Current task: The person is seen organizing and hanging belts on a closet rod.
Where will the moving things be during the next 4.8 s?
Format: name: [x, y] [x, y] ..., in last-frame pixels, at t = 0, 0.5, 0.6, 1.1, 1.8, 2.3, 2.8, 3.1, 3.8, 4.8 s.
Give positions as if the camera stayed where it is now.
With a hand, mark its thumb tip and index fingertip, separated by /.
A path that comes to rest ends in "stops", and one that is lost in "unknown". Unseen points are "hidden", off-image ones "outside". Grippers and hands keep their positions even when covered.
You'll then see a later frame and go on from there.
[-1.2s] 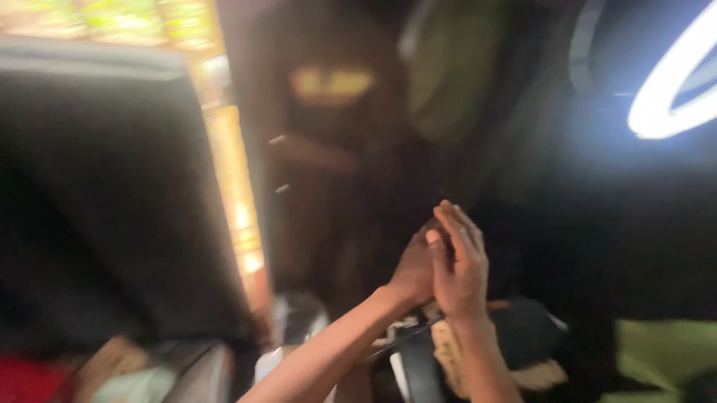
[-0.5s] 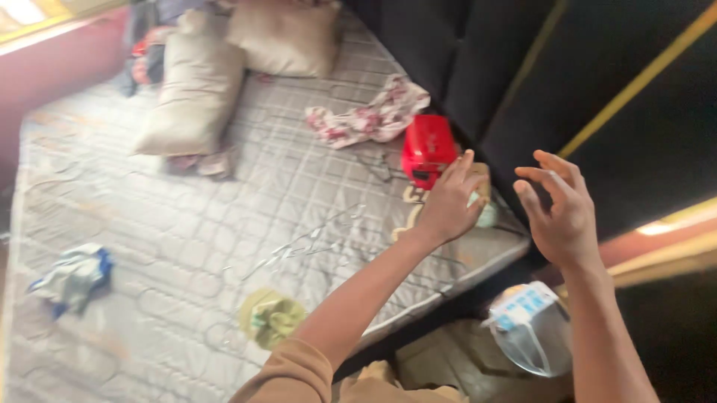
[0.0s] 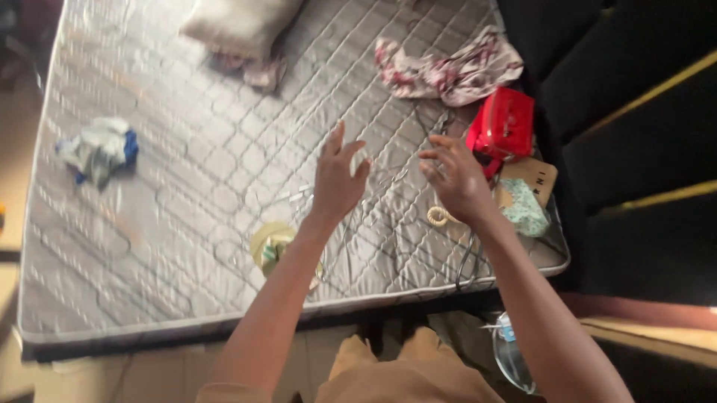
silver wire hanger: [367, 204] [367, 204] [367, 204] [367, 204] [313, 196] [361, 168] [511, 182] [599, 205] outside hidden
left hand: [367, 164]/[363, 144] [318, 215]/[314, 205] [321, 226]/[317, 217] [336, 250]/[328, 243] [348, 250]/[340, 244] [354, 216]/[353, 212] [418, 174]/[420, 170] [487, 169]/[487, 164] [695, 312]/[695, 301] outside
right hand: [423, 169]/[425, 155] [347, 203]/[346, 197] [343, 211]/[342, 207] [356, 236]/[357, 236] [366, 241]/[361, 243] [385, 216]/[378, 216] [442, 195]/[433, 193] [507, 212]/[496, 207] [626, 319]/[613, 297] outside

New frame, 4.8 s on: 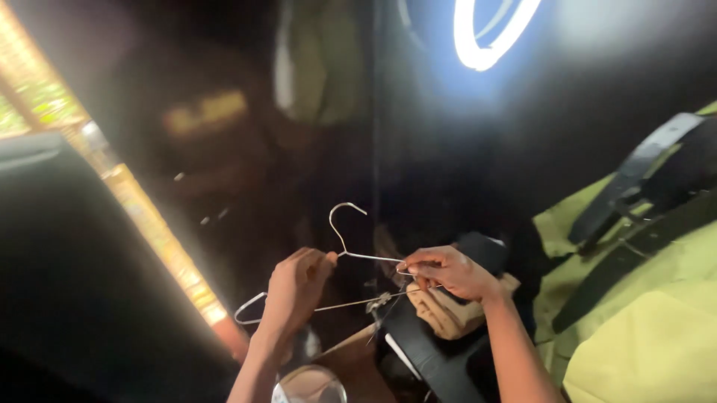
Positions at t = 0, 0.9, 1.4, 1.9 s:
silver wire hanger: [339, 280] [474, 205] [540, 122] [568, 85]
left hand: [330, 255]/[324, 264] [471, 194]/[487, 204] [544, 100]/[566, 97] [593, 55]/[606, 56]
right hand: [410, 269]/[400, 270] [559, 196]/[581, 192] [539, 154]/[526, 153] [562, 112]/[552, 111]

